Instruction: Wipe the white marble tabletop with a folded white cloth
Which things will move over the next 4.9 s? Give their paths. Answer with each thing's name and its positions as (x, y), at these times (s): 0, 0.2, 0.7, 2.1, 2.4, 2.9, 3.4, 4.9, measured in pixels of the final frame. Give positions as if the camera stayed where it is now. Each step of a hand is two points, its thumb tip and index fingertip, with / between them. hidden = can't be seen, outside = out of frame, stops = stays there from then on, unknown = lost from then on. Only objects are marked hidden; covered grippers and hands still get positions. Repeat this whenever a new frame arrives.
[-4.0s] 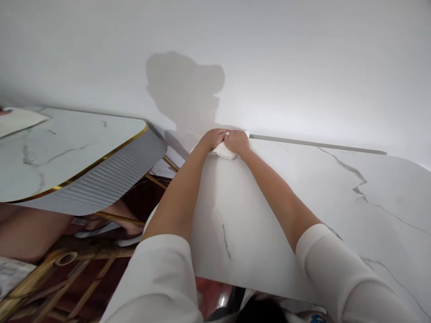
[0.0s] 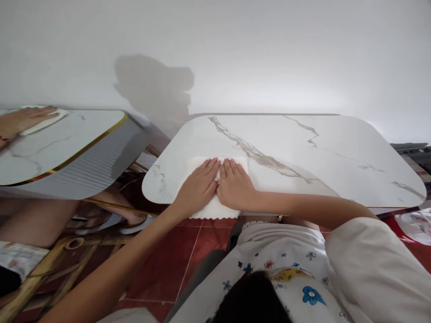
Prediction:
folded white cloth: (217, 188) (230, 175) (238, 128) (235, 152) (239, 185) (259, 155) (258, 123) (248, 190)
left hand: (215, 180)/(221, 162) (229, 167)/(234, 152) (238, 123)/(241, 115) (235, 146)/(240, 136) (240, 176)/(243, 159) (261, 147)/(261, 137) (259, 117)/(260, 112) (250, 181)/(251, 161)
right hand: (217, 183)/(221, 163) (231, 170)/(234, 153) (240, 124)/(240, 115) (237, 149)/(240, 136) (244, 181)/(244, 161) (264, 150)/(260, 138) (262, 119)/(260, 112) (252, 183)/(247, 162)

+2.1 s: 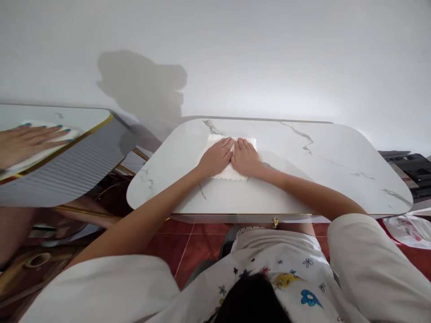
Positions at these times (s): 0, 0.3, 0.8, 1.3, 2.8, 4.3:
folded white cloth: (231, 158) (235, 192) (256, 161) (255, 129) (244, 197) (276, 128)
left hand: (231, 152)/(236, 141) (237, 183)/(240, 165) (258, 153)/(258, 142) (256, 123)/(257, 118) (246, 188)/(247, 168) (277, 119)/(280, 119)
right hand: (234, 154)/(236, 141) (241, 188)/(241, 167) (261, 156)/(257, 144) (259, 124)/(256, 117) (249, 190)/(244, 168) (281, 119)/(277, 121)

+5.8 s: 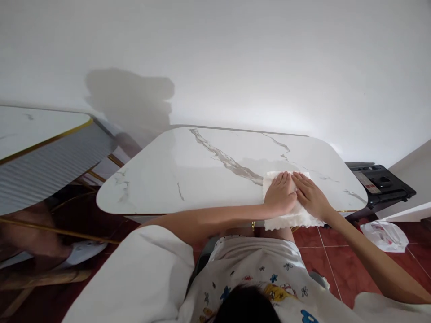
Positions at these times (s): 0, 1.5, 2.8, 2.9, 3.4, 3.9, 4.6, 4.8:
folded white cloth: (292, 200) (273, 141) (293, 179) (289, 170) (269, 141) (272, 143) (294, 203) (311, 198)
left hand: (293, 190)/(290, 174) (276, 137)/(278, 135) (295, 171)/(295, 161) (290, 161)/(292, 155) (272, 135)/(275, 134) (274, 137)/(276, 134) (301, 192)/(296, 178) (316, 187)/(312, 175)
right hand: (296, 189)/(289, 175) (279, 138)/(277, 133) (297, 170)/(293, 160) (292, 162)/(289, 154) (276, 136)/(272, 133) (277, 137)/(275, 133) (298, 193)/(293, 176) (315, 188)/(308, 172)

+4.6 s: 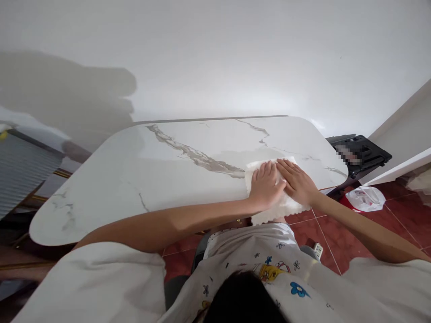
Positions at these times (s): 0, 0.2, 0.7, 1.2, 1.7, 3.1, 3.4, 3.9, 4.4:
folded white cloth: (276, 190) (294, 181) (276, 139) (272, 124) (273, 130) (315, 154) (302, 136) (291, 123) (296, 132)
left hand: (282, 178)/(276, 163) (297, 170)/(293, 157) (278, 130)/(280, 126) (275, 117)/(277, 115) (277, 124)/(277, 118) (322, 146)/(316, 137) (308, 129)/(305, 123) (296, 116)/(295, 114) (302, 126)/(300, 120)
right hand: (279, 179)/(272, 162) (297, 170)/(288, 155) (282, 131)/(276, 125) (277, 117)/(271, 115) (278, 124)/(274, 118) (321, 146)/(312, 138) (307, 130)/(300, 124) (296, 117)/(291, 114) (302, 126)/(298, 120)

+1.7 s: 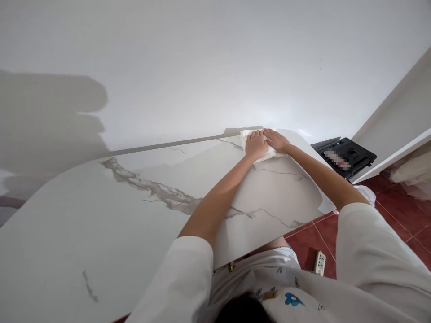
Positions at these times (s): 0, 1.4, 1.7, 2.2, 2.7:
folded white cloth: (261, 145) (309, 169) (292, 149) (279, 134) (286, 144)
left hand: (264, 139)/(263, 132) (315, 161)/(307, 150) (297, 142)/(293, 134) (283, 128)/(282, 125) (291, 138)/(288, 131)
right hand: (265, 138)/(260, 131) (314, 160)/(303, 150) (296, 142)/(289, 135) (283, 128)/(277, 125) (291, 137)/(285, 131)

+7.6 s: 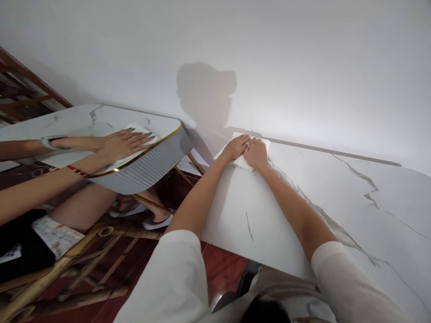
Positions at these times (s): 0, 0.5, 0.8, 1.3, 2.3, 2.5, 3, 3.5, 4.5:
folded white cloth: (246, 152) (250, 148) (237, 168) (213, 215) (270, 155) (272, 149) (269, 153) (255, 196) (291, 197)
left hand: (246, 144)/(250, 138) (250, 141)/(255, 136) (237, 160)/(242, 151) (214, 204)/(223, 185) (270, 148)/(274, 142) (271, 142)/(276, 138) (272, 147)/(276, 141) (254, 188)/(260, 173) (290, 188)/(291, 174)
right hand: (248, 147)/(251, 139) (250, 144)/(253, 136) (235, 165)/(243, 152) (210, 216)/(221, 191) (274, 150)/(272, 142) (275, 144)/(273, 138) (274, 149)/(275, 141) (257, 193)/(259, 176) (297, 194)/(296, 176)

